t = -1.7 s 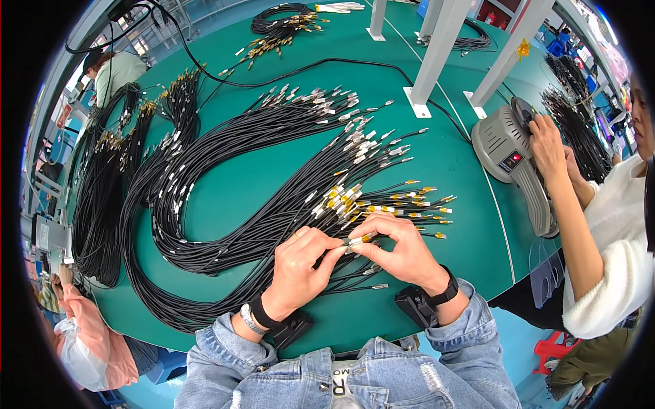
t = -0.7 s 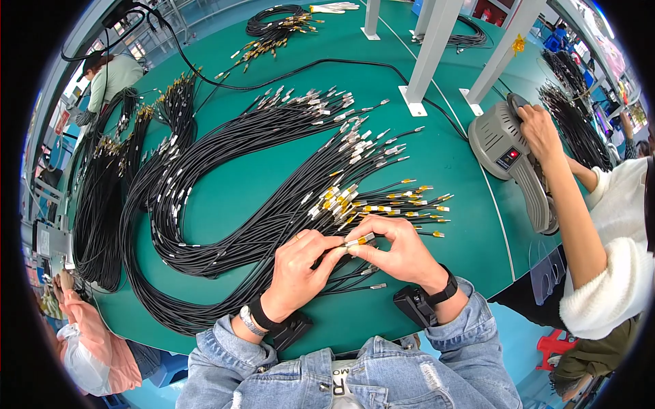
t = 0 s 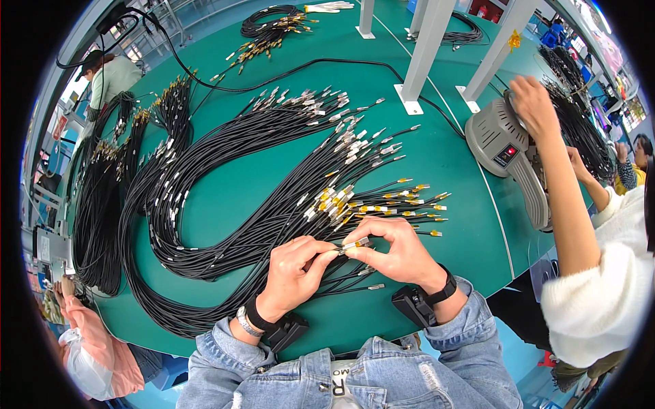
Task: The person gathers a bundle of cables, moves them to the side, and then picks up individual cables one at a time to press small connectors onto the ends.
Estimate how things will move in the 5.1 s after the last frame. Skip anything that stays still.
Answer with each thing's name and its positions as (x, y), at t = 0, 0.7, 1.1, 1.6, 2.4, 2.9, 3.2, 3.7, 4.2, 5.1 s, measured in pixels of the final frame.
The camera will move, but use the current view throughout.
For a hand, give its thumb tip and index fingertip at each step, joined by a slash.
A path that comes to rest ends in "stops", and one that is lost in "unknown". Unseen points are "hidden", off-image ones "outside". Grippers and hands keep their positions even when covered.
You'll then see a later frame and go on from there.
left hand: (333, 253)/(331, 249) (333, 258)/(330, 254) (333, 260)/(329, 255) (324, 248)/(323, 242) (341, 257)/(335, 250) (348, 249)/(343, 244) (347, 251)/(342, 245) stops

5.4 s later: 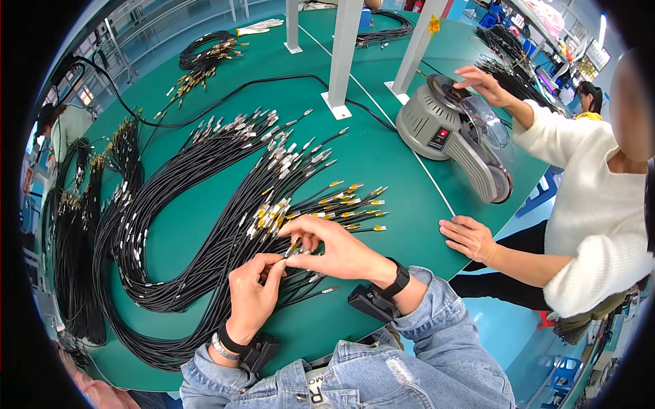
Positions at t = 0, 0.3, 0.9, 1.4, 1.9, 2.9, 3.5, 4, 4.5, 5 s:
right hand: (291, 254)/(288, 243) (291, 266)/(285, 255) (295, 265)/(289, 257) (295, 266)/(291, 256) (297, 265)/(294, 257) (301, 264)/(300, 257) (295, 268)/(290, 260) (292, 262)/(287, 254) (294, 255)/(288, 254) (300, 257)/(295, 258)

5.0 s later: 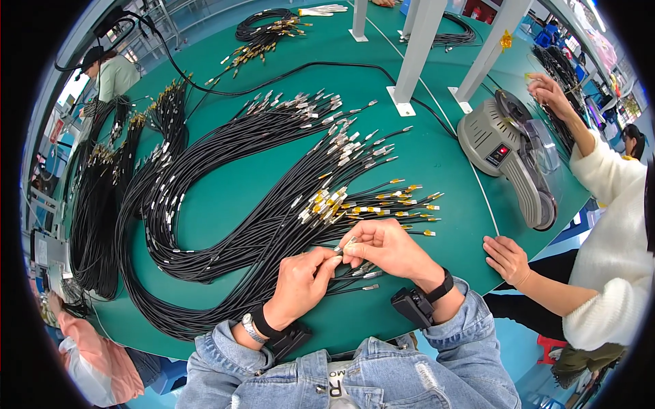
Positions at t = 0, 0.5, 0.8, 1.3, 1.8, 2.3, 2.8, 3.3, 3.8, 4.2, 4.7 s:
bundle of black cables: (247, 293) (247, 293) (247, 293) (247, 293) (247, 293) (232, 294) (233, 294) (242, 287) (238, 291) stops
left hand: (337, 260)/(335, 258) (321, 237)/(318, 232) (329, 247)/(324, 243) (326, 251)/(323, 248) (308, 253)/(308, 239) (292, 245)/(303, 227) (296, 237)/(301, 220) (321, 241)/(321, 226) (317, 241)/(313, 236) (318, 242)/(315, 238) (321, 244)/(313, 237)
right hand: (349, 248)/(342, 248) (358, 233)/(362, 230) (352, 228)/(354, 218) (350, 243)/(349, 234) (362, 265)/(359, 257) (331, 222)/(329, 218) (336, 224)/(336, 220) (338, 229)/(339, 226) (334, 236)/(332, 225) (330, 243)/(327, 230) (333, 233)/(329, 223)

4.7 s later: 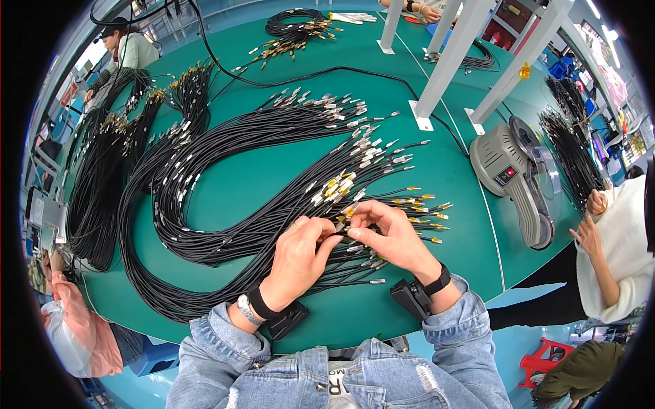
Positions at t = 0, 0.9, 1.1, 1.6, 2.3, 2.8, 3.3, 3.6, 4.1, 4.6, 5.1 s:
right hand: (350, 230)/(346, 220) (352, 231)/(348, 225) (352, 233)/(348, 227) (354, 232)/(349, 229) (351, 231)/(348, 228) (343, 234)/(339, 224) (341, 238)/(336, 230) (343, 236)/(337, 230) (350, 237)/(345, 231) (352, 237)/(346, 230) (354, 237)/(351, 234)

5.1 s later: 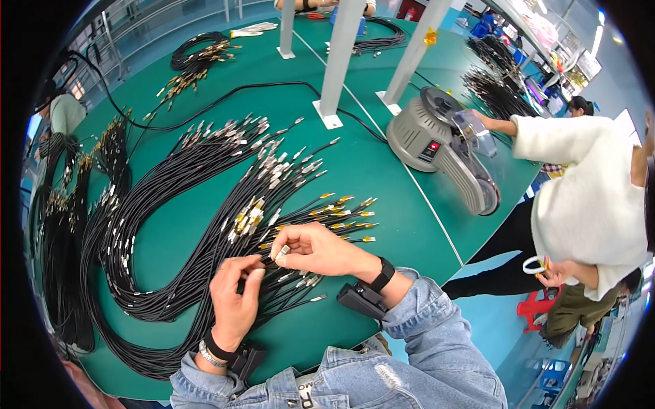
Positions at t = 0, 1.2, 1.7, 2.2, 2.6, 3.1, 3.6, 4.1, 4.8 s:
black cable with yellow-taped connector: hidden (261, 248) (268, 253) (270, 258) (273, 259) (282, 253) hidden hidden hidden
black cable with yellow-taped connector: hidden hidden hidden hidden hidden hidden (260, 256) (271, 269) (272, 271)
left hand: (256, 267)/(253, 262) (251, 267)/(247, 264) (266, 264)/(260, 260) (268, 267)/(264, 267) (269, 270)/(264, 268) (263, 265)/(256, 262) (258, 267)/(250, 266) (268, 276)/(261, 275) (268, 282)/(258, 283)
right hand: (279, 262)/(277, 259) (277, 247)/(273, 243) (274, 254)/(270, 251) (277, 253)/(273, 253) (280, 249)/(278, 248) (290, 250)/(286, 251) (282, 252)/(283, 246) (277, 276)/(269, 261) (282, 273)/(278, 265)

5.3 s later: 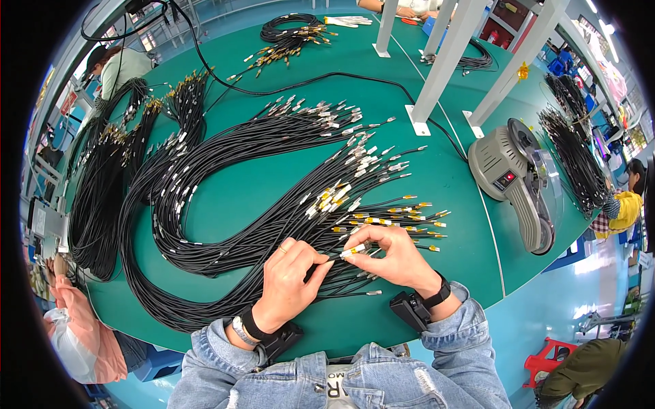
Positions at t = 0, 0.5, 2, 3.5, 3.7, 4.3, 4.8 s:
left hand: (327, 263)/(320, 263) (328, 267)/(318, 266) (316, 245)/(310, 240) (340, 255)/(336, 253) (339, 256)/(335, 254) (337, 257)/(331, 254) (334, 259)/(329, 256)
right hand: (349, 259)/(347, 251) (352, 260)/(352, 252) (362, 228)/(365, 215) (358, 254)/(354, 243) stops

